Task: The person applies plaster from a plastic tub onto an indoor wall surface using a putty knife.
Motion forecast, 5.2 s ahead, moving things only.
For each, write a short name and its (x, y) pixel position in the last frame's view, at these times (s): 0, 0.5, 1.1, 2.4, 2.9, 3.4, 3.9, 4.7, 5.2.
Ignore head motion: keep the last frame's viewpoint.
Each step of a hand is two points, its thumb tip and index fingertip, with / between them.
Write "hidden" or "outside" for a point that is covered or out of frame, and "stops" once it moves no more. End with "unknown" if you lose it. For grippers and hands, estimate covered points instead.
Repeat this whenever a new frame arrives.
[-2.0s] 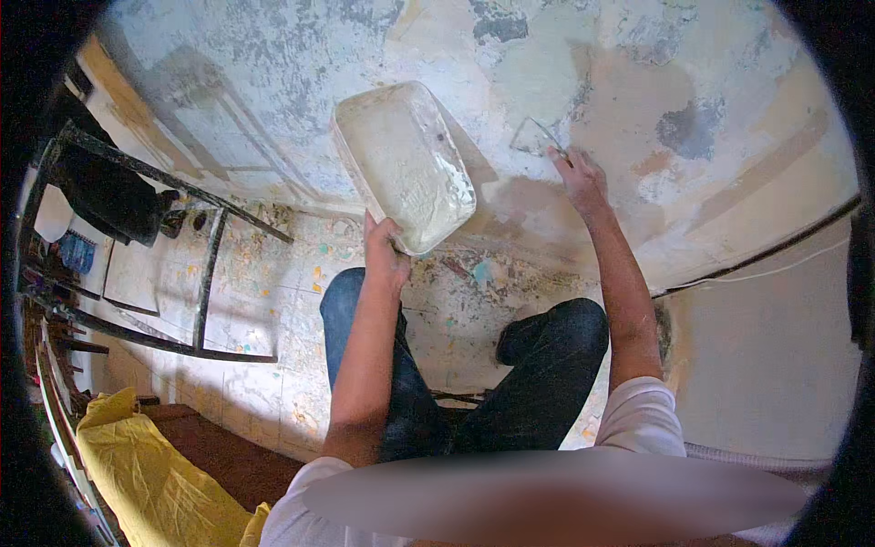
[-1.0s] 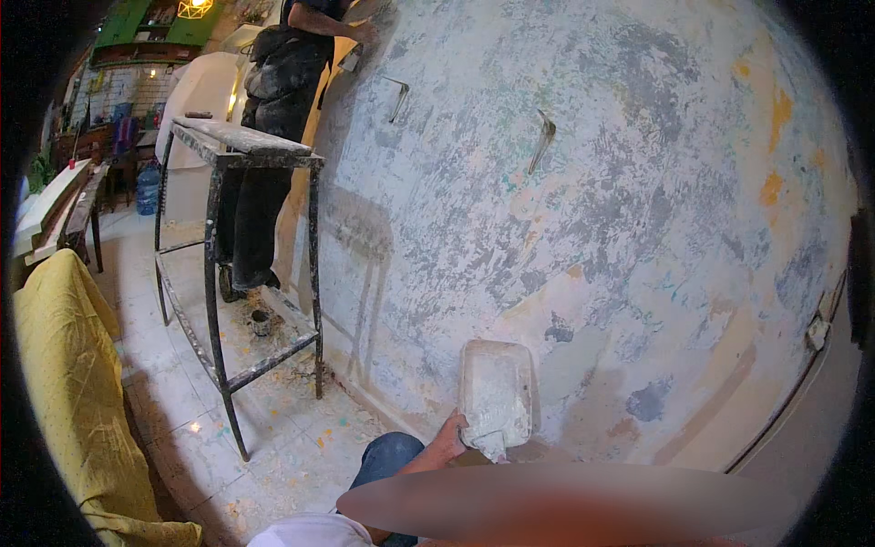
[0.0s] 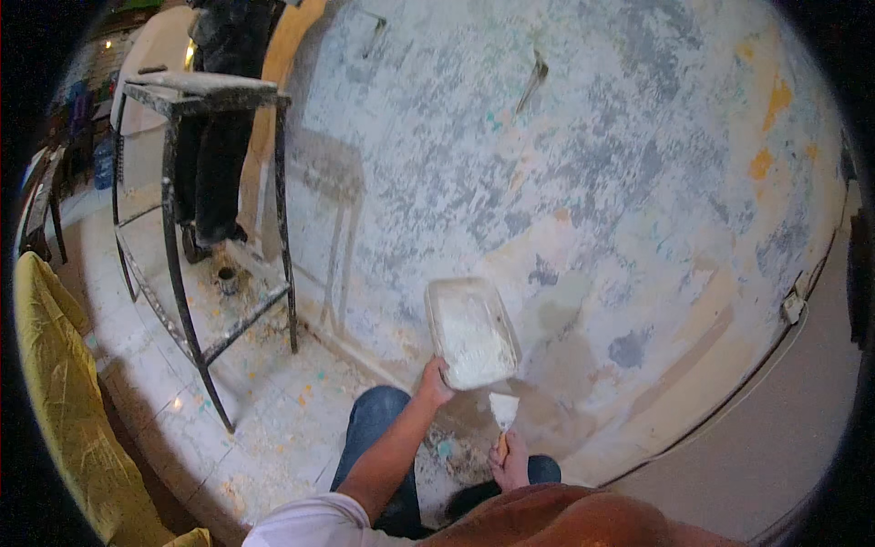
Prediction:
rectangular plastic tub of plaster: (470, 332) (478, 332) (480, 338) (487, 341) (485, 354) stops
wooden-handled putty knife: (503, 424) (528, 408) (492, 432) (565, 343) (536, 361) (531, 365) (530, 364) (536, 367) (523, 368)
left hand: (446, 363)/(459, 344) (449, 370)/(457, 346) (446, 366)/(458, 347) (459, 368)/(466, 355) (464, 384)/(463, 359) (459, 384)/(461, 361) (456, 381)/(460, 361) (457, 379)/(465, 364) (456, 374)/(465, 360)
right hand: (507, 435)/(504, 434) (520, 428)/(531, 411) (497, 454)/(498, 433) (596, 339)/(604, 334) (545, 353)/(563, 350) (542, 359)/(559, 354) (536, 358)/(553, 353) (553, 369)/(570, 363) (526, 363)/(546, 355)

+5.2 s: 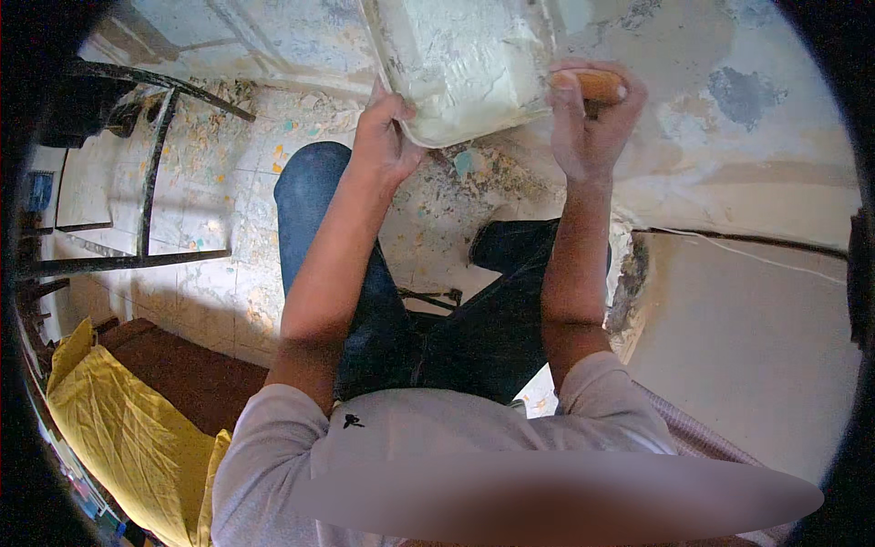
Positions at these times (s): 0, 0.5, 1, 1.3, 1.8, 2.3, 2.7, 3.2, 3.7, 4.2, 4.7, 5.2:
rectangular plastic tub of plaster: (461, 52) (459, 54) (461, 39) (476, 44) (487, 43) (482, 37) (489, 41) (479, 36) (491, 68) (496, 74) (507, 78) (459, 55)
wooden-handled putty knife: (551, 82) (551, 89) (538, 79) (544, 105) (547, 121) (586, 140) (562, 136) (578, 124) (599, 140) (587, 145) (596, 143) (557, 115)
left hand: (407, 101)/(433, 63) (411, 100)/(437, 64) (414, 93)/(432, 84) (419, 97)/(452, 78) (424, 113)/(461, 79) (416, 122)/(450, 83) (421, 128)/(460, 89) (407, 111)/(435, 97) (421, 140)/(457, 94) (413, 135)/(452, 98) (421, 131)/(460, 94) (420, 119)/(438, 72)
right hand: (559, 73)/(605, 65) (565, 90)/(611, 74) (539, 78)/(544, 73) (558, 83)/(558, 85) (578, 95)/(572, 120) (640, 140)/(614, 166) (617, 123)/(594, 153) (640, 140)/(604, 161) (700, 173)/(655, 188) (696, 180)/(646, 196) (715, 226)/(659, 225) (678, 182)/(634, 194)

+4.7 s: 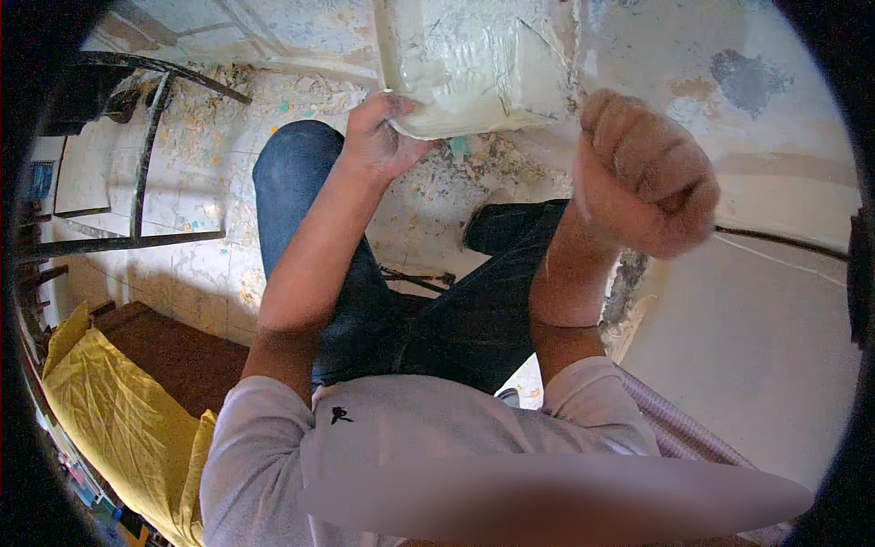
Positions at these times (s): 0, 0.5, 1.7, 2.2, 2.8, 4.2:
rectangular plastic tub of plaster: (479, 48) (424, 26) (468, 42) (424, 11) (361, 0) (402, 8)
wooden-handled putty knife: (563, 98) (520, 73) (461, 178) (583, 69) (498, 97) (514, 47)
left hand: (388, 104)/(431, 67) (384, 90)/(407, 46) (386, 55)/(443, 46) (364, 62)/(428, 23) (329, 66)/(368, 21) (390, 49)/(394, 27)
right hand: (706, 186)/(643, 189) (660, 138)/(612, 155) (489, 309)/(526, 294) (746, 224)/(701, 229) (640, 179)/(609, 199) (663, 132)/(625, 144)

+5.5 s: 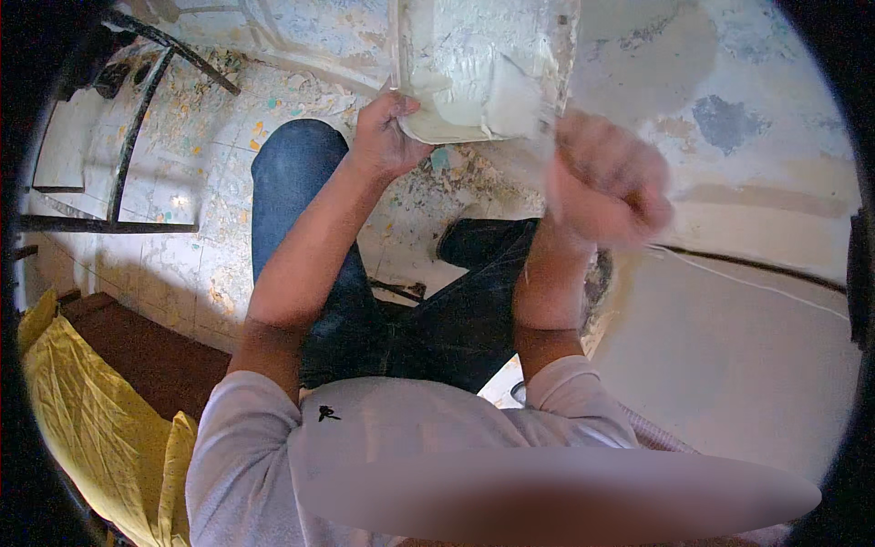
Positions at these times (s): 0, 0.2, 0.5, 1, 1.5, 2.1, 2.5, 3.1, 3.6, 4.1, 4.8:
rectangular plastic tub of plaster: (481, 52) (496, 62) (485, 75) (492, 77) (492, 70) (488, 68) (480, 71) (472, 36) (465, 17) (470, 47) (478, 62)
wooden-handled putty knife: (536, 112) (558, 120) (491, 117) (493, 114) (475, 109) (503, 108) (473, 117) (456, 109) (447, 113) (476, 111) (469, 107)
left hand: (410, 97)/(450, 74) (414, 104)/(453, 84) (409, 117)/(455, 88) (412, 133)/(443, 88) (420, 132)/(453, 86) (410, 115)/(457, 79) (406, 104)/(451, 83) (391, 105)/(437, 107) (378, 89)/(428, 83) (399, 99)/(443, 78) (402, 121)/(444, 84)
right hand: (657, 187)/(619, 190) (649, 213)/(612, 209) (560, 179)/(536, 181) (542, 179)/(525, 183) (554, 170)/(533, 185) (609, 196)/(569, 200) (544, 200)/(523, 205) (496, 194)/(485, 192) (488, 155)/(474, 149) (547, 155)/(526, 168) (540, 187)/(517, 189)

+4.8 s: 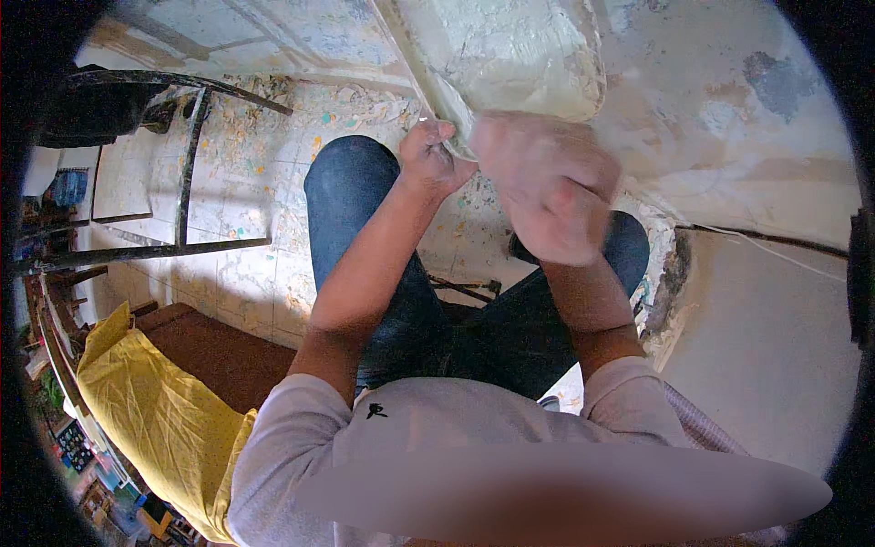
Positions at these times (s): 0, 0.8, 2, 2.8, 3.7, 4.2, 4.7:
rectangular plastic tub of plaster: (495, 57) (514, 59) (510, 61) (505, 51) (521, 51) (517, 58) (510, 53)
wooden-handled putty knife: (465, 120) (514, 107) (515, 105) (510, 100) (505, 90) (544, 102) (526, 89)
left hand: (430, 133)/(467, 88) (466, 132)/(485, 80) (464, 128)/(482, 74) (451, 118)/(470, 58) (448, 116)/(476, 64) (450, 120)/(473, 67) (433, 113)/(472, 63)
right hand: (554, 198)/(537, 200) (624, 166)/(595, 185) (629, 154)/(602, 172) (643, 199)/(613, 204) (617, 163)/(592, 176) (663, 184)/(632, 190) (585, 152)/(589, 166)

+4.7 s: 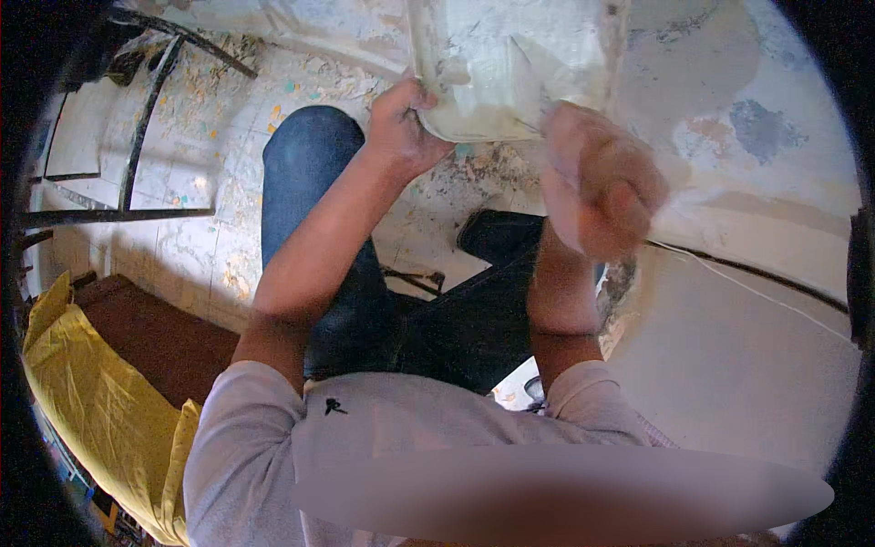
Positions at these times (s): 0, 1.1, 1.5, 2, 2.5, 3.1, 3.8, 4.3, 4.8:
rectangular plastic tub of plaster: (517, 55) (514, 51) (513, 53) (516, 53) (511, 41) (519, 51) (538, 65) (539, 58) (532, 54)
wooden-handled putty knife: (540, 96) (561, 101) (555, 97) (570, 100) (573, 98) (599, 113) (628, 98) (597, 85) (610, 97)
left hand: (425, 98)/(472, 55) (432, 96)/(471, 51) (423, 94)/(463, 53) (418, 91)/(470, 51) (415, 87)/(463, 50) (409, 89)/(463, 56) (457, 124)/(483, 66) (467, 144)/(488, 69) (468, 135)/(480, 63)
right hand: (590, 170)/(583, 182) (642, 170)/(610, 176) (634, 172)/(599, 176) (656, 222)/(629, 220) (629, 160)/(609, 174) (693, 191)/(658, 195) (682, 180)/(647, 170) (641, 143)/(610, 145) (682, 167)/(649, 166)

